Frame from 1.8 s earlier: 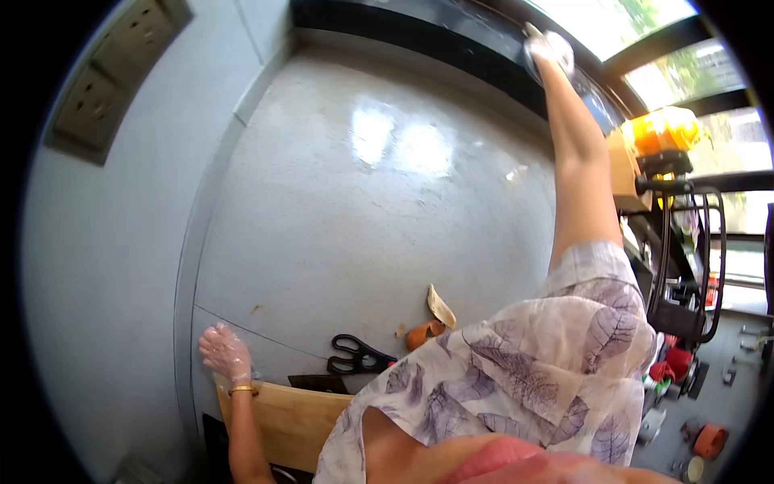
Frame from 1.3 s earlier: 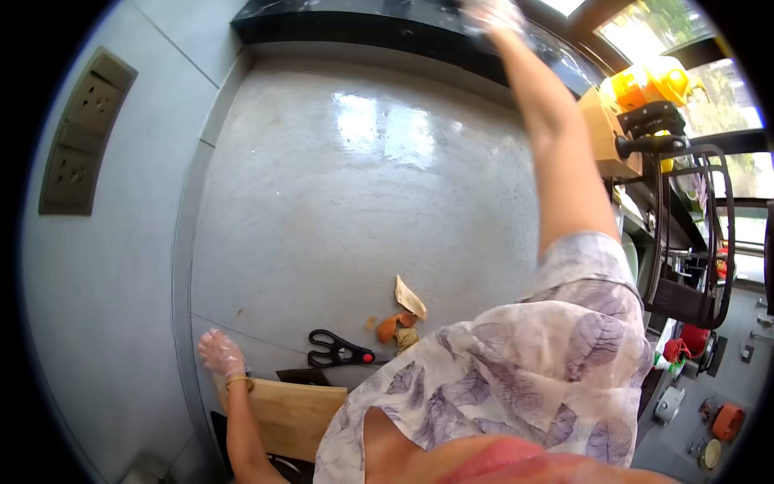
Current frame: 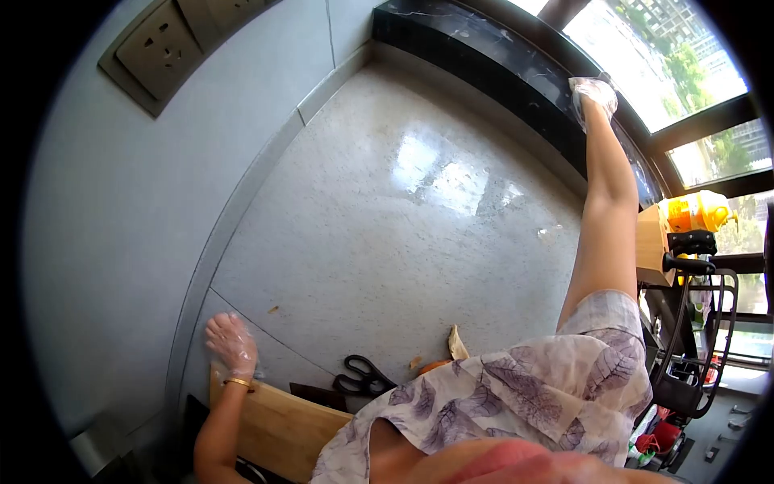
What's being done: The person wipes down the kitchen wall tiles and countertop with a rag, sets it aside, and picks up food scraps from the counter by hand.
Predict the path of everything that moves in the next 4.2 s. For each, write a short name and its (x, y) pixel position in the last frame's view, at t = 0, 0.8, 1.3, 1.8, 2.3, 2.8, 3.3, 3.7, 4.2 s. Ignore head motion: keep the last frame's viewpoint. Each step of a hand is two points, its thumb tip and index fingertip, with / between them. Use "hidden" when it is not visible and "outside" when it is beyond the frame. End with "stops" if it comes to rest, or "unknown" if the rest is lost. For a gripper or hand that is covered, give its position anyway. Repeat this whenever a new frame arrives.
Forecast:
grey cleaning rag: (595, 87) outside (369, 95) (441, 80) (573, 151) (372, 48) (364, 42) (352, 77) (363, 49)
right hand: (576, 80)/(586, 85) outside (379, 98)/(373, 96) (434, 61)/(428, 56) (563, 156)/(557, 145) (385, 63)/(374, 59) (362, 49)/(360, 39) (361, 79)/(359, 75) (364, 45)/(360, 48)

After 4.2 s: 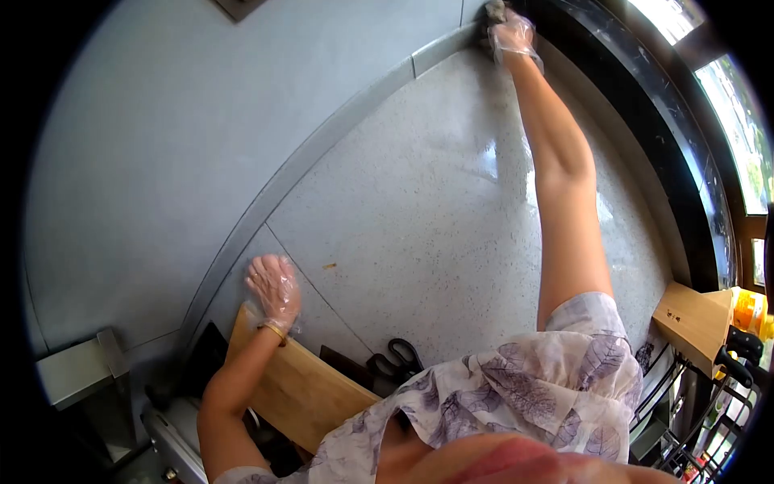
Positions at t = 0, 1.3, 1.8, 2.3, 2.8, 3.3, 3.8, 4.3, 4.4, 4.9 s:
grey cleaning rag: (493, 18) (456, 62) (352, 167) (488, 38) (609, 153) (607, 159) (555, 211) (465, 287) (502, 156) (476, 167)
right hand: (495, 14)/(490, 16) (448, 80)/(449, 73) (375, 181)/(344, 171) (483, 44)/(490, 40) (600, 157)/(608, 138) (605, 162)/(606, 149) (493, 36)/(498, 38) (478, 273)/(460, 259) (513, 169)/(501, 151) (485, 179)/(471, 162)

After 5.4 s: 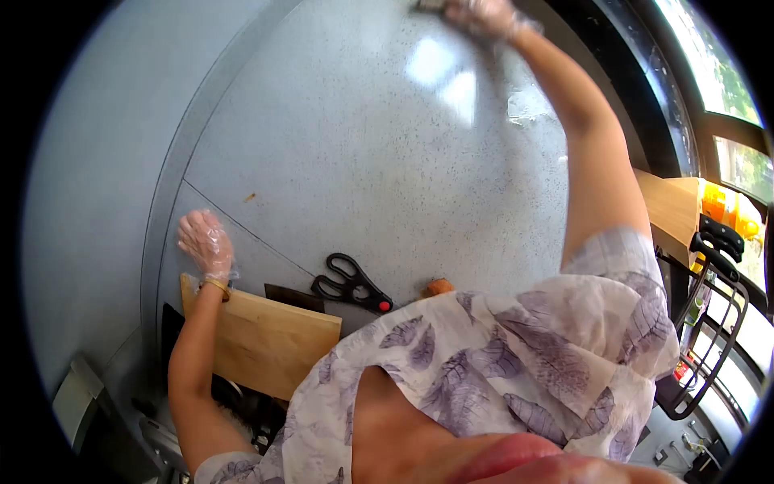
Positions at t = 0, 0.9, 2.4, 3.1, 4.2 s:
grey cleaning rag: (445, 8) (529, 48) (601, 144) (610, 130) (598, 21)
right hand: (444, 25)/(426, 5) (514, 39)/(505, 17) (601, 154)/(606, 136) (608, 132)/(615, 134) (594, 29)/(589, 19)

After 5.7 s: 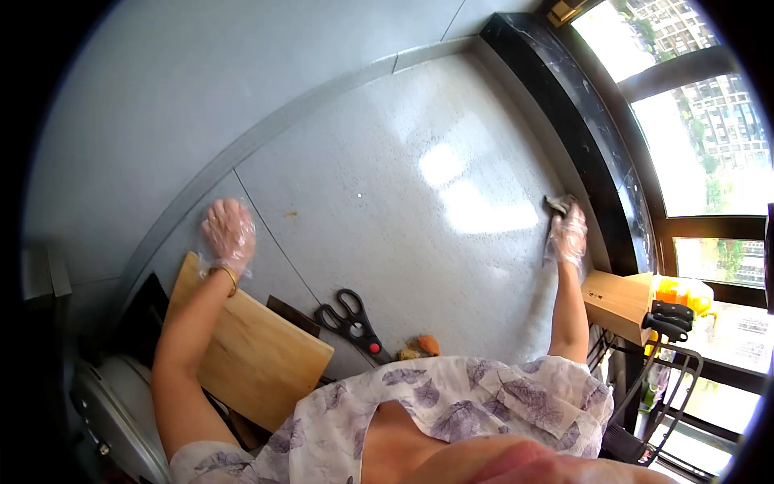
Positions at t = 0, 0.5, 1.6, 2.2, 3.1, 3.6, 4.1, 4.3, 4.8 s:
grey cleaning rag: (560, 207) (481, 84) (460, 45) (422, 72) (465, 101) (342, 144) (279, 253) (398, 270) (493, 301)
left hand: (240, 208)/(234, 210) (240, 211)/(234, 213) (241, 214)/(234, 215) (242, 213)/(235, 215) (244, 211)/(238, 211) (239, 204)/(233, 203) (149, 271)/(169, 231) (170, 362)/(175, 273) (378, 370)/(409, 346)
right hand: (560, 215)/(569, 199) (486, 86)/(492, 85) (458, 38)/(456, 37) (428, 76)/(420, 66) (458, 114)/(457, 115) (357, 149)/(345, 141) (295, 253)/(270, 258) (410, 275)/(385, 276) (504, 306)/(489, 292)

